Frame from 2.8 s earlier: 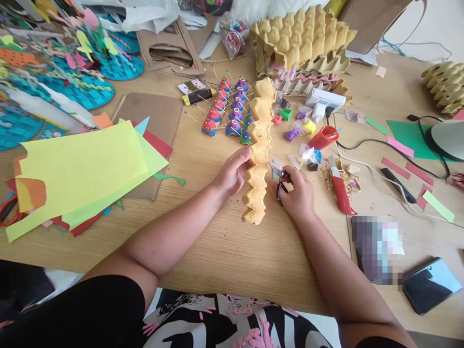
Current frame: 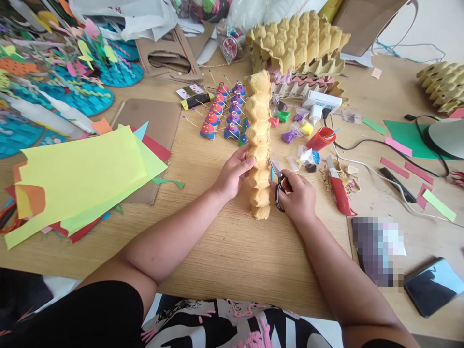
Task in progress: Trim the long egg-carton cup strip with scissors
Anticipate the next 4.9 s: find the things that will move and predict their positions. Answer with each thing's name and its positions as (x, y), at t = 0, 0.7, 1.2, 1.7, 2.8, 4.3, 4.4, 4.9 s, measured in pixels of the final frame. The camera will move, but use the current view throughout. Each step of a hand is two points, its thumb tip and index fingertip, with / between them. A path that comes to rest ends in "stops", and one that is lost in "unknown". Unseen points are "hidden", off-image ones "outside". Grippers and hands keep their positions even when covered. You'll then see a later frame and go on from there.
left hand: (255, 156)/(261, 146) (257, 156)/(259, 144) (256, 160)/(259, 144) (256, 159)/(260, 145) (259, 158)/(253, 151) (263, 162)/(256, 151) stops
right hand: (275, 183)/(277, 177) (274, 182)/(275, 179) (273, 182)/(275, 179) (272, 186)/(273, 179) (265, 185)/(268, 181) (264, 186)/(274, 184) (263, 186)/(274, 184) (266, 182)/(278, 179)

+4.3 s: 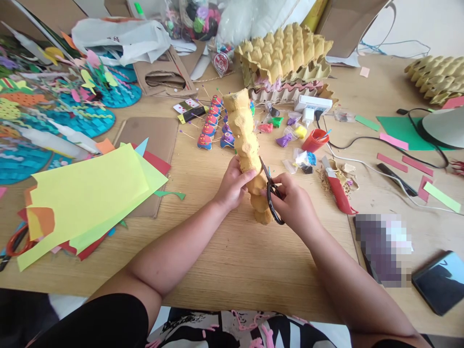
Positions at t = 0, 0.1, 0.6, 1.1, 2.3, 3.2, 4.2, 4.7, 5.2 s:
long yellow egg-carton strip: (248, 157) (248, 157) (248, 156) (250, 158) (251, 159) (252, 160) (250, 163) (250, 165) (251, 168)
black-handled scissors: (271, 189) (271, 189) (278, 186) (276, 190) (280, 187) (281, 189) (281, 189) (280, 182) (277, 180)
left hand: (258, 169)/(251, 159) (256, 168)/(250, 159) (255, 169)/(250, 158) (258, 171)/(252, 159) (259, 172)/(254, 160) (259, 174)/(255, 161) (252, 166)/(251, 161) (247, 164)/(251, 160) (245, 161)/(252, 163)
right hand: (261, 192)/(271, 189) (260, 191)/(271, 189) (262, 188)/(274, 183) (262, 189)/(276, 188) (265, 190)/(280, 187) (263, 193)/(280, 191) (265, 192)/(277, 187) (266, 189)/(278, 180) (272, 187)/(278, 177)

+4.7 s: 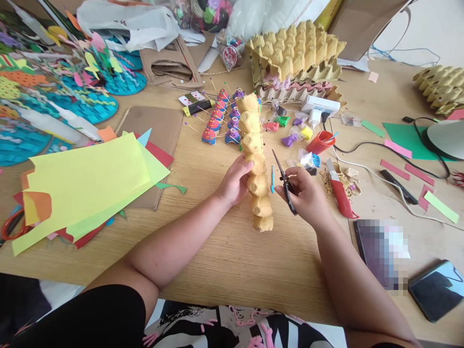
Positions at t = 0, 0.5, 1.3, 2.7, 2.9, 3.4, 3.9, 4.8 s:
long yellow egg-carton strip: (255, 162) (256, 166) (254, 163) (259, 166) (259, 167) (258, 169) (254, 175) (253, 172)
black-handled scissors: (285, 182) (281, 180) (279, 180) (288, 171) (285, 175) (288, 175) (282, 180) (280, 181)
left hand: (254, 161)/(256, 158) (250, 159)/(257, 161) (248, 159)/(252, 156) (253, 161)/(256, 159) (254, 162)/(255, 160) (252, 160)/(257, 164) (250, 159)/(252, 167) (246, 157)/(251, 166)
right hand: (270, 188)/(282, 179) (276, 186)/(282, 177) (280, 184)/(283, 177) (290, 179)/(291, 167) (288, 181)/(288, 169) (282, 180)/(286, 171) (278, 183)/(280, 173) (276, 185)/(279, 173)

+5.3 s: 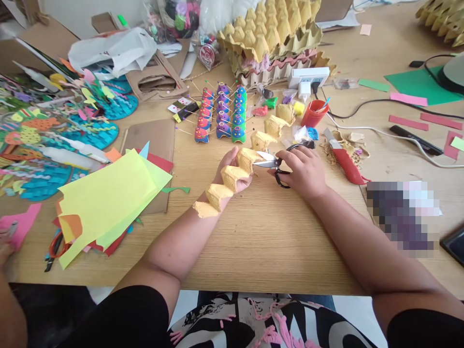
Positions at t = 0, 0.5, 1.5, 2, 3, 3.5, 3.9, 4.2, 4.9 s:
long yellow egg-carton strip: (246, 159) (246, 159) (244, 159) (245, 159) (244, 158) (244, 157) (244, 157) (243, 157) (251, 145)
left hand: (239, 146)/(245, 152) (237, 146)/(243, 154) (235, 144)/(242, 154) (235, 144)/(241, 154) (238, 145)/(244, 151) (238, 145)/(244, 149) (237, 145)/(242, 153) (237, 144)/(241, 154) (243, 146)/(246, 131)

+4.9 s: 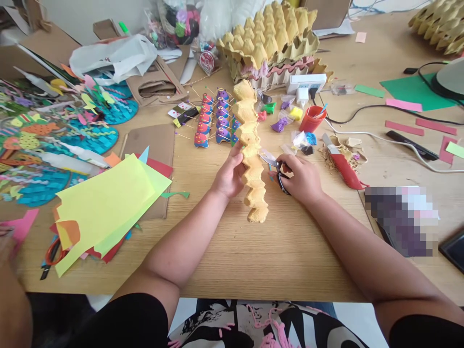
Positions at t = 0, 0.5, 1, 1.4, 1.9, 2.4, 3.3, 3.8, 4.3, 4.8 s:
left hand: (243, 152)/(245, 137) (234, 146)/(239, 137) (230, 145)/(242, 140) (231, 147)/(240, 140) (232, 147)/(243, 142) (240, 152)/(245, 138) (243, 151)/(244, 136) (247, 153)/(249, 140) stops

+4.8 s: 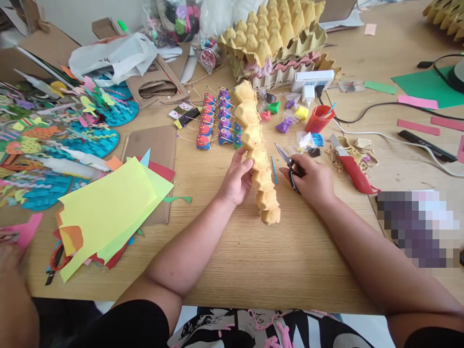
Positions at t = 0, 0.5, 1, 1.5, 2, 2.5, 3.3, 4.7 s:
long yellow egg-carton strip: (257, 152) (246, 154) (249, 156) (259, 165) (263, 170) (262, 169) (258, 172) (259, 175)
black-handled scissors: (290, 164) (279, 172) (287, 166) (288, 167) (287, 166) (288, 166) (284, 173) (283, 169)
left hand: (252, 159)/(252, 145) (236, 150)/(244, 147) (239, 153)/(243, 141) (253, 161)/(253, 154) (254, 167)/(259, 152) (254, 167)/(259, 151) (241, 150)/(256, 151) (240, 148)/(255, 149)
right hand: (280, 167)/(287, 162) (280, 176)/(280, 168) (280, 170)/(284, 164) (277, 170)/(283, 164) (277, 171)/(284, 164) (279, 169)/(285, 163) (278, 175)/(279, 169) (275, 173)/(282, 166)

